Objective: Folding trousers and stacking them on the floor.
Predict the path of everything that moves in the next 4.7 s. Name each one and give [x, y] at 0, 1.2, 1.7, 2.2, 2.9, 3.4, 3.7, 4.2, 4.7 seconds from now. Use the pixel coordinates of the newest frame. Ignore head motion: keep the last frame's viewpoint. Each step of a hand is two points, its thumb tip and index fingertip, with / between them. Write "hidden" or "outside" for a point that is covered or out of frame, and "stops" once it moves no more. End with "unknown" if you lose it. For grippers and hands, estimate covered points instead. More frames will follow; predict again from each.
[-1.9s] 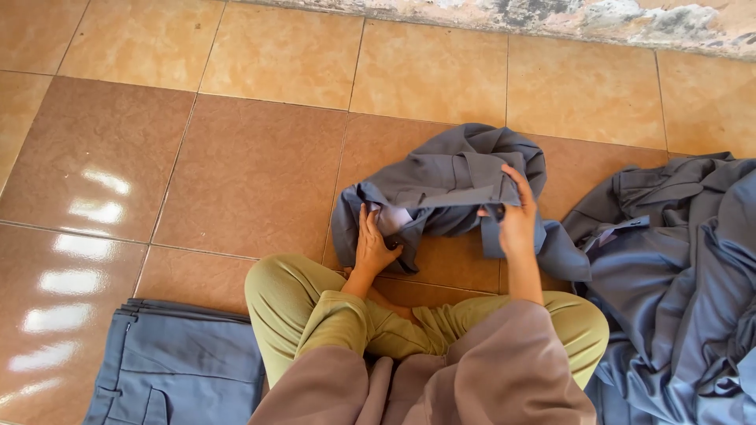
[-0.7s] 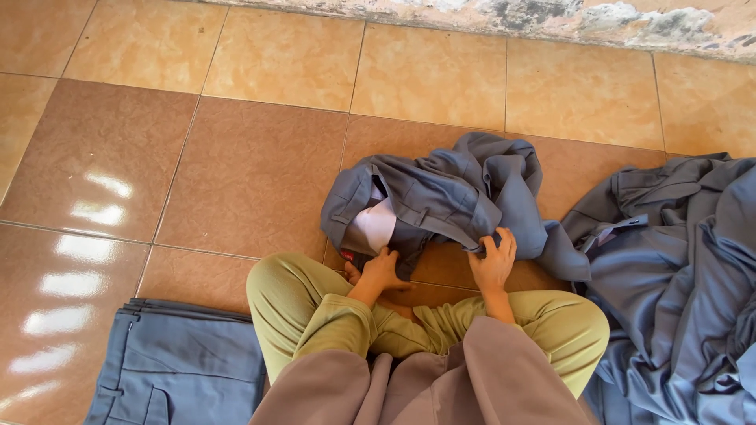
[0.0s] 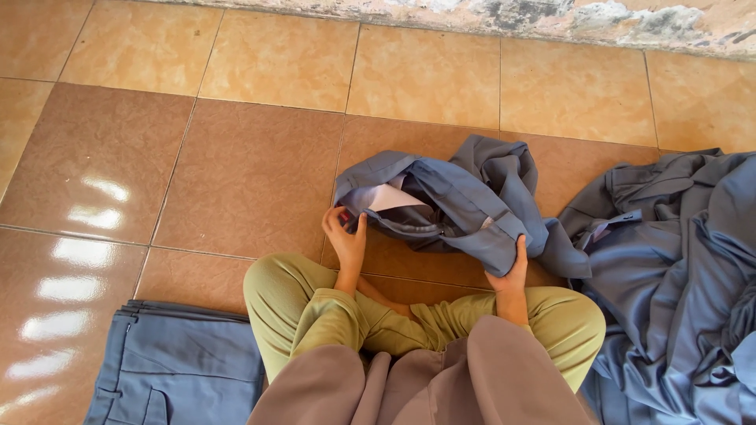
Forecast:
gray-blue trousers: [455, 201] [446, 204] [445, 227] [464, 219] [440, 217] [431, 223] [425, 218] [416, 177] [425, 202]
left hand: [364, 214]/[345, 208] [337, 226]/[336, 218] [367, 209]/[357, 214] [403, 221]/[352, 215] [333, 201]/[320, 183] [329, 193]/[319, 176] [322, 190]/[313, 175] [251, 180]/[242, 167] [407, 250]/[404, 239]
right hand: [527, 227]/[504, 229] [521, 222]/[522, 217] [466, 192]/[478, 209] [398, 253]/[381, 229] [459, 225]/[461, 224] [419, 284]/[433, 273] [441, 261]/[447, 255] [520, 212]/[520, 206] [461, 241]/[466, 238]

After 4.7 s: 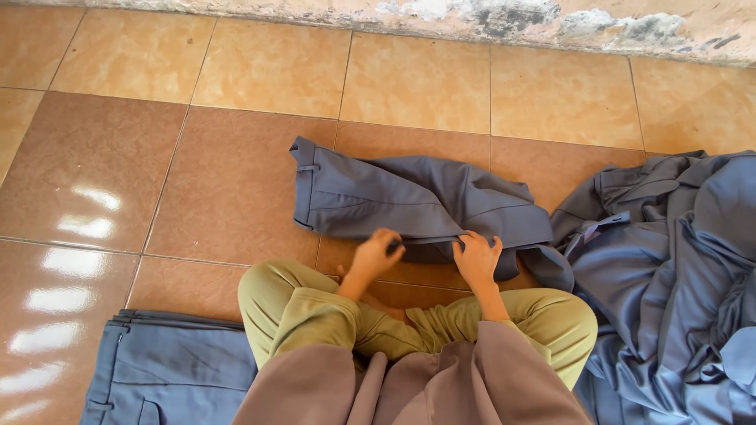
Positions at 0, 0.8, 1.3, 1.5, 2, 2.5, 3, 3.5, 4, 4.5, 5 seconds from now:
gray-blue trousers: [419, 203] [422, 208] [395, 201] [379, 204] [388, 201] [386, 202] [381, 204] [385, 213] [381, 201] [384, 194] [386, 233]
left hand: [402, 251]/[398, 240] [367, 225]/[365, 220] [365, 187]/[367, 189] [340, 178]/[341, 182] [287, 153]/[283, 156] [326, 152]/[324, 151] [296, 151]/[295, 151] [301, 153]/[300, 155] [303, 159]/[303, 161] [278, 161]/[279, 166] [244, 164]/[239, 160]
right hand: [456, 241]/[460, 238] [452, 235]/[453, 231] [452, 239]/[464, 237] [465, 241]/[475, 231] [528, 221]/[534, 231] [443, 272]/[440, 266] [488, 245]/[492, 243] [469, 262]/[471, 246] [477, 211]/[484, 208] [511, 197]/[526, 210] [533, 276]/[533, 261]

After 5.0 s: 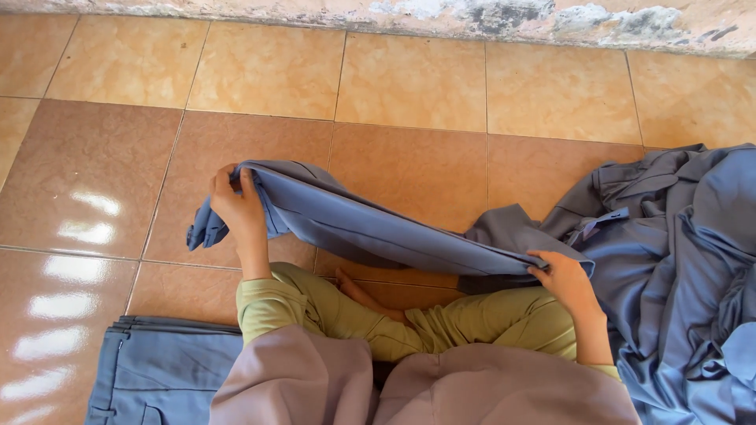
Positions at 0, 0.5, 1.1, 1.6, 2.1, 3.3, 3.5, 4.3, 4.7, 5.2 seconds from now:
gray-blue trousers: [384, 234] [409, 166] [399, 200] [396, 202] [349, 192] [316, 192] [304, 191] stops
left hand: [241, 169]/[236, 166] [261, 116]/[250, 115] [275, 247]/[259, 243] [383, 274]/[376, 224] [309, 237]/[302, 210] [326, 236]/[326, 208] [317, 239]/[310, 208] [354, 245]/[359, 212] stops
right hand: [533, 274]/[533, 258] [618, 191]/[618, 172] [514, 246]/[509, 243] [512, 252]/[514, 233] [503, 250]/[512, 229] [440, 211]/[440, 192] [412, 224]/[427, 207] [495, 206]/[491, 210] [519, 225]/[528, 219] [382, 250]/[387, 235]

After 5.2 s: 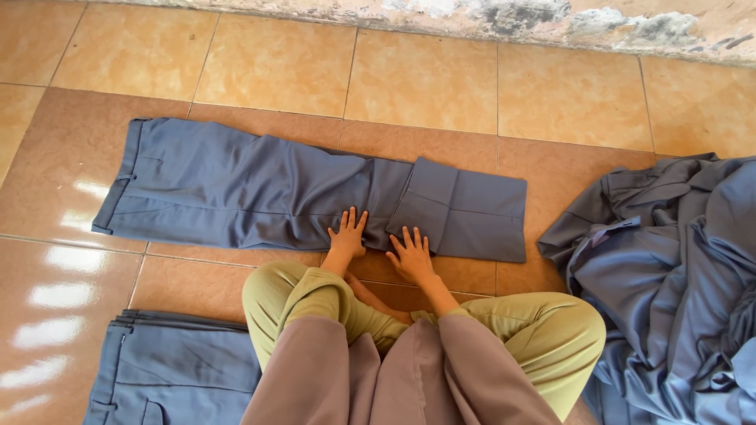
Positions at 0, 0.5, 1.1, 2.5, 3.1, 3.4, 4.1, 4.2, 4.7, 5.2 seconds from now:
gray-blue trousers: [307, 195] [306, 195] [311, 195] [334, 203] [310, 201] [302, 201] [287, 199] [289, 198] [306, 199] [453, 221]
left hand: [360, 250]/[363, 212] [359, 250]/[365, 211] [359, 247]/[357, 231] [387, 233]/[378, 235] [387, 224]/[380, 226] [374, 228]/[370, 220] [341, 221]/[320, 198] [353, 235]/[332, 211] [363, 231]/[349, 209] [368, 234]/[361, 213]
right hand: [387, 253]/[391, 237] [489, 229]/[500, 221] [512, 249]/[527, 253] [500, 240]/[505, 231] [387, 245]/[387, 237] [377, 251]/[380, 238] [420, 244]/[428, 235] [417, 245]/[427, 232] [449, 237]/[446, 225] [612, 253]/[624, 247]

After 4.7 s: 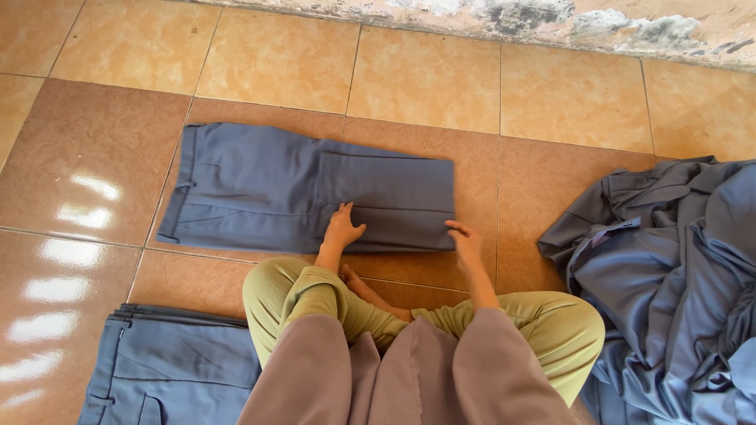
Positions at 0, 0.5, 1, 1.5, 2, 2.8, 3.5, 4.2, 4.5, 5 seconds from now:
gray-blue trousers: [307, 192] [453, 217] [425, 216] [399, 214] [391, 212] [386, 210] [407, 210] [432, 188] stops
left hand: [363, 225]/[349, 204] [369, 229]/[361, 207] [372, 233]/[365, 212] [383, 215]/[378, 218] [351, 205]/[346, 202] [380, 258]/[362, 245] [375, 225]/[372, 211] [379, 227]/[364, 214] [385, 230]/[369, 216] [382, 222]/[375, 215]
right hand: [449, 233]/[446, 221] [609, 250]/[620, 244] [501, 228]/[506, 221] [389, 236]/[388, 226] [379, 240]/[384, 227] [438, 240]/[443, 232] [426, 282]/[416, 247] [446, 236]/[456, 225] [463, 245]/[472, 239] [461, 247]/[472, 235]

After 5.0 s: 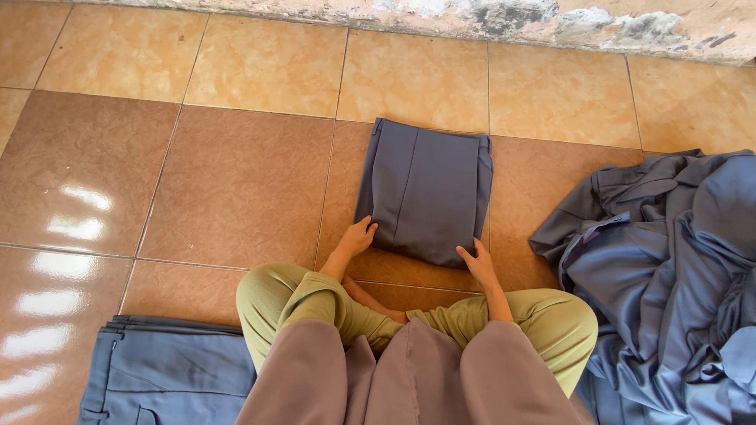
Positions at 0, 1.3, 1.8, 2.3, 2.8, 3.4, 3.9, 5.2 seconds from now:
gray-blue trousers: [425, 192] [417, 208] [419, 208] [462, 213] [440, 190] [414, 201] stops
left hand: [376, 225]/[369, 217] [370, 236]/[354, 240] [367, 249]/[353, 237] [370, 233]/[354, 223] [362, 219]/[356, 219] [369, 246]/[353, 238] [356, 226]/[344, 222] [365, 231]/[350, 226]
right hand: [456, 247]/[466, 236] [464, 243]/[484, 241] [457, 248]/[466, 241] [518, 221]/[519, 210] [391, 228]/[390, 209] [454, 233]/[465, 219] [451, 256]/[472, 247] [465, 244]/[483, 245]

